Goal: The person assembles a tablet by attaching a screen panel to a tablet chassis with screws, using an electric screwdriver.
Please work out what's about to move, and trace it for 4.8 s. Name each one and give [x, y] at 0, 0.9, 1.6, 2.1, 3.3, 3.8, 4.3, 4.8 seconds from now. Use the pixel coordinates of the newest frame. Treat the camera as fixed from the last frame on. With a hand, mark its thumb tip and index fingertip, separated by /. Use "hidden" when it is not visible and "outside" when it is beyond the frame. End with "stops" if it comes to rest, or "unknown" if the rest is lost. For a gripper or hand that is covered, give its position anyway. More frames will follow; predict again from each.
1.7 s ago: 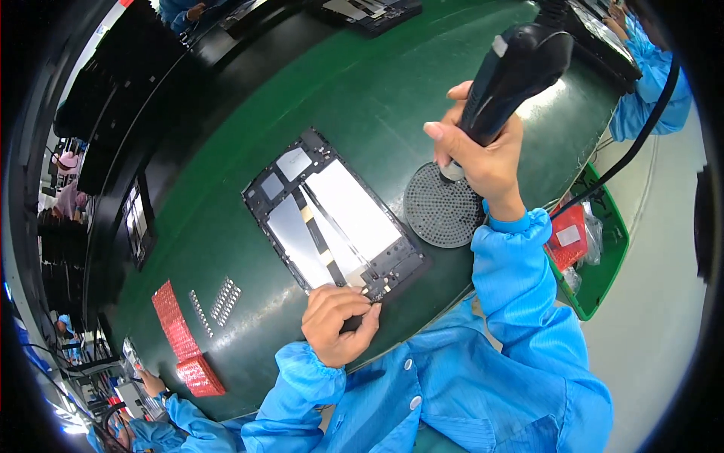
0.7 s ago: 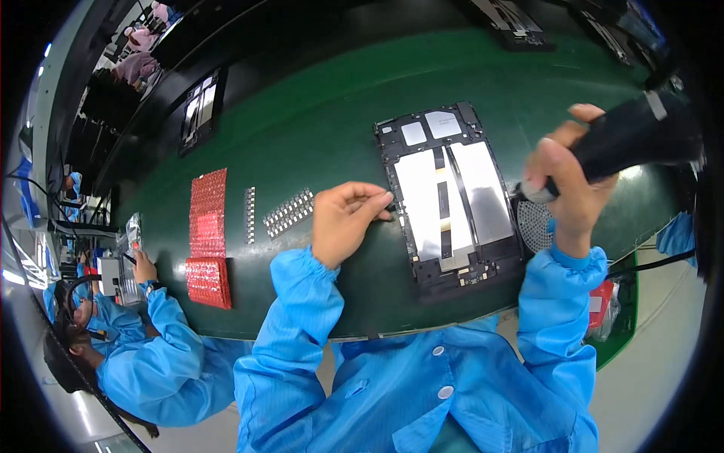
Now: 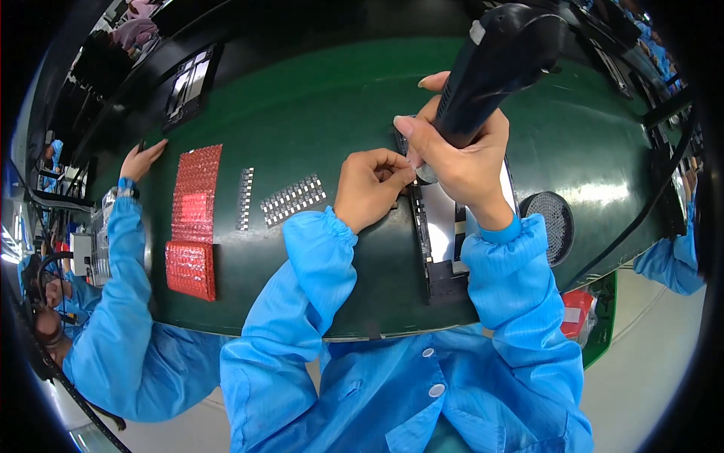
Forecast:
black electric screwdriver: [484, 82] [480, 83] [542, 90] [633, 191] [631, 167] [464, 56] [461, 65] [446, 62]
open black tablet chassis: [447, 221] [447, 221] [447, 221] [447, 221] [447, 221] [447, 221] [447, 221] [453, 203]
wide strip of small circuit boards: [293, 199] [293, 199] [289, 202] [310, 204] [287, 185] stops
left hand: [412, 174]/[410, 173] [410, 174]/[405, 173] [274, 220]/[258, 196] [281, 209]/[274, 195] [404, 226]/[405, 217] [321, 171]/[317, 163] [341, 209]/[354, 199] [462, 308]/[469, 279]
right hand: [403, 122]/[423, 84] [395, 127]/[413, 91] [443, 122]/[470, 73] [579, 181]/[597, 162] [561, 158]/[587, 123] [389, 102]/[404, 70] [383, 116]/[400, 84] [379, 118]/[393, 84]

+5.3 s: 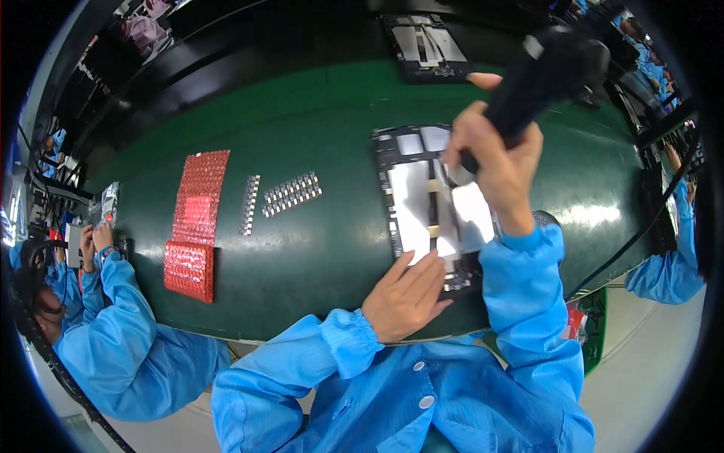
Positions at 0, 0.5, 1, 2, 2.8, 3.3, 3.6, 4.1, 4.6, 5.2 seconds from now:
black electric screwdriver: [532, 91] [539, 176] [519, 209] [623, 204] [620, 203] [541, 123] [493, 114] [473, 114] [499, 117] [624, 214]
open black tablet chassis: [432, 204] [312, 81] [252, 74] stops
open black tablet chassis: [428, 48] [428, 48] [423, 48] [457, 222] [445, 228] stops
wide strip of small circuit boards: [292, 194] [292, 194] [292, 194] [292, 194] [292, 194] [292, 194] [292, 194] [292, 194] [288, 199] [321, 200]
left hand: [442, 301]/[443, 272] [317, 124]/[308, 116] [383, 77]/[391, 66] [439, 318]/[443, 292] [371, 234]/[367, 223] [408, 198]/[406, 193] [411, 196]/[404, 184] [408, 197]/[399, 186] [277, 215]/[263, 199] [297, 211]/[294, 204]
right hand: [460, 119]/[465, 84] [490, 218]/[489, 154] [467, 225]/[485, 213] [579, 193]/[589, 186] [575, 191]/[586, 183] [448, 142]/[464, 117] [407, 142]/[423, 115] [396, 145]/[412, 120] [417, 150]/[434, 119] [575, 208]/[587, 197]

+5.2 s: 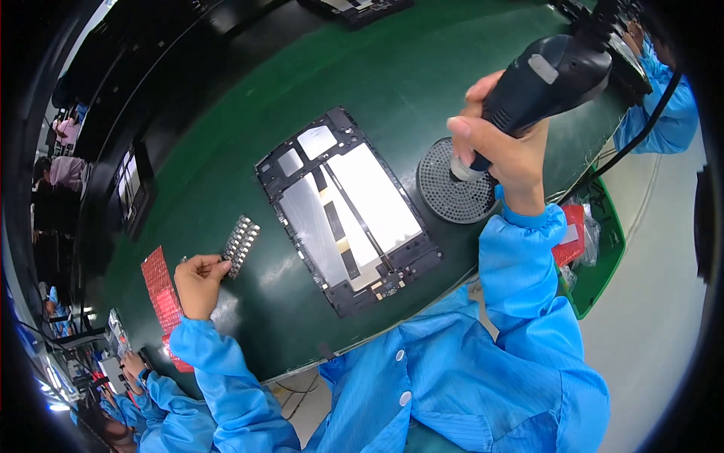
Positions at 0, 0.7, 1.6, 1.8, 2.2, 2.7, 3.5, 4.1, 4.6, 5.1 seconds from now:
black electric screwdriver: [537, 88] hidden [396, 71] [210, 108] [211, 114] [211, 123] [397, 112] [408, 161] [461, 100] [538, 76]
open black tablet chassis: [346, 211] [346, 211] [346, 211] [346, 211] [346, 211] [346, 211] [218, 166] [157, 138] stops
open black tablet chassis: [362, 7] [362, 7] [362, 7] [362, 7] [362, 7] [362, 7] [362, 7] [254, 23] [277, 57] [350, 203]
left hand: [226, 266]/[222, 262] [297, 266]/[294, 262] [247, 243]/[243, 241] [226, 243]/[219, 237] [215, 241]/[211, 238] [223, 252]/[219, 242] [261, 227]/[242, 204] [300, 78]/[274, 57] [295, 123]/[288, 86] [380, 309]/[368, 278]

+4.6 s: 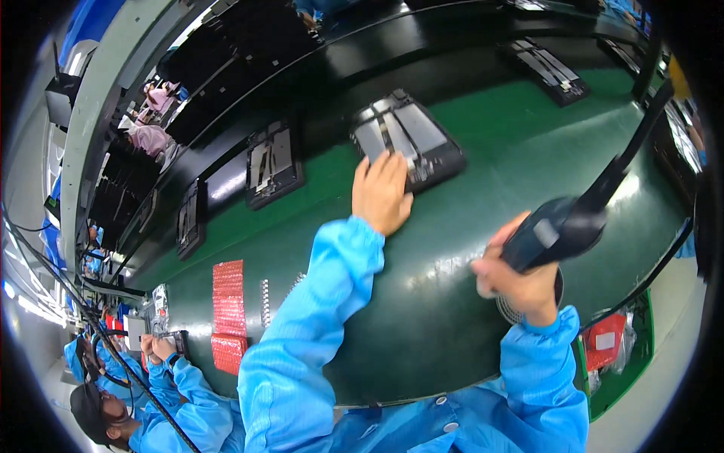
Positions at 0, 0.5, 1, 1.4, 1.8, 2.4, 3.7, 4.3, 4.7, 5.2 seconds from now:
black electric screwdriver: [549, 236] [611, 221] [599, 209] [597, 208] [596, 240] [398, 204] [557, 229] [598, 252] [584, 250] [395, 182]
open black tablet chassis: [405, 142] [431, 283] stops
wide strip of small circuit boards: [311, 284] [311, 284] [311, 284] [311, 284] [311, 284] [311, 284] [289, 292] [290, 290] [295, 303] [316, 306]
left hand: [400, 195]/[402, 161] [428, 375]/[429, 348] [415, 345]/[424, 342] [386, 325]/[384, 322] [375, 298]/[375, 293] [389, 263]/[384, 262] [283, 315]/[271, 308] [289, 315]/[277, 304] [291, 321]/[279, 303] [302, 312]/[295, 304]
right hand: [473, 268]/[492, 241] [549, 228]/[563, 214] [537, 219]/[552, 209] [533, 220]/[548, 208] [537, 238]/[555, 207] [338, 244]/[349, 225] [482, 245]/[502, 212] [525, 269]/[543, 246] [514, 275]/[534, 248] [337, 227]/[347, 203]

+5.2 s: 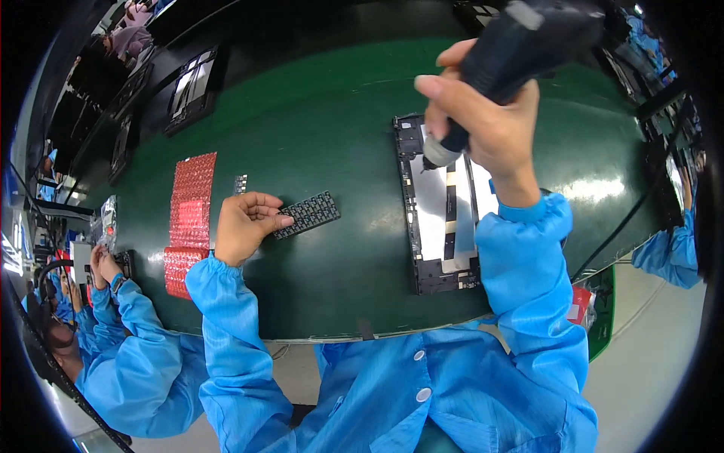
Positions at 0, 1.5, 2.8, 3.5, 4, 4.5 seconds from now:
black electric screwdriver: [515, 59] [582, 135] [499, 164] [641, 190] [624, 187] [626, 200]
open black tablet chassis: [447, 204] [472, 185] [255, 62] stops
open black tablet chassis: [477, 16] [477, 16] [461, 16] [466, 184] [460, 188] [442, 192]
left hand: [288, 220]/[279, 209] [449, 281]/[458, 255] [427, 39]/[442, 20] [420, 295]/[424, 262] [428, 275]/[443, 267] [371, 224]/[372, 212]
right hand: [426, 85]/[441, 66] [524, 99]/[538, 88] [488, 178]/[498, 164] [596, 171]/[603, 167] [578, 175]/[587, 170] [582, 181]/[596, 171]

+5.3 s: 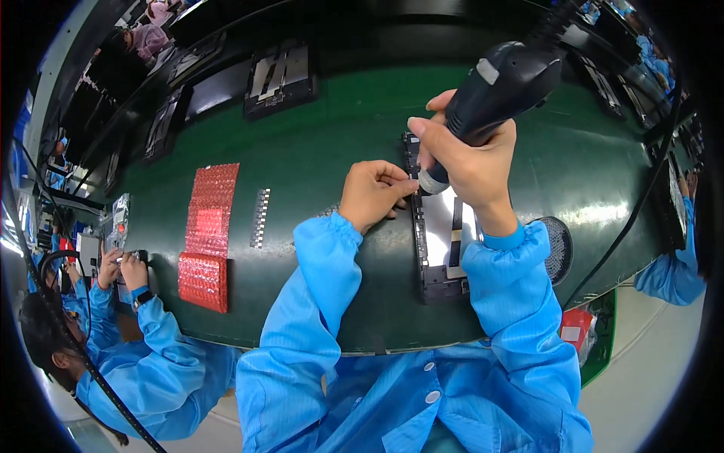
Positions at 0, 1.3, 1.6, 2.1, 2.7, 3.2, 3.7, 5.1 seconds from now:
black electric screwdriver: [492, 96] [462, 102] [618, 174] [631, 234] [623, 230] [529, 100] [477, 84] [549, 205]
open black tablet chassis: [450, 221] [450, 221] [450, 221] [450, 221] [450, 221] [450, 221] [450, 221] [389, 57]
wide strip of small circuit boards: [328, 211] [328, 211] [331, 227] [336, 231] stops
left hand: [414, 183]/[408, 183] [319, 213]/[315, 202] [317, 245]/[303, 222] [315, 235]/[307, 233] [384, 270]/[387, 262] [391, 249]/[397, 240] [364, 225]/[365, 217] [367, 93]/[360, 90]
right hand: [420, 121]/[433, 110] [399, 135]/[409, 117] [564, 169]/[577, 142] [580, 228]/[596, 213] [567, 227]/[585, 212] [445, 120]/[459, 103] [409, 112]/[419, 102] [495, 217]/[510, 195]

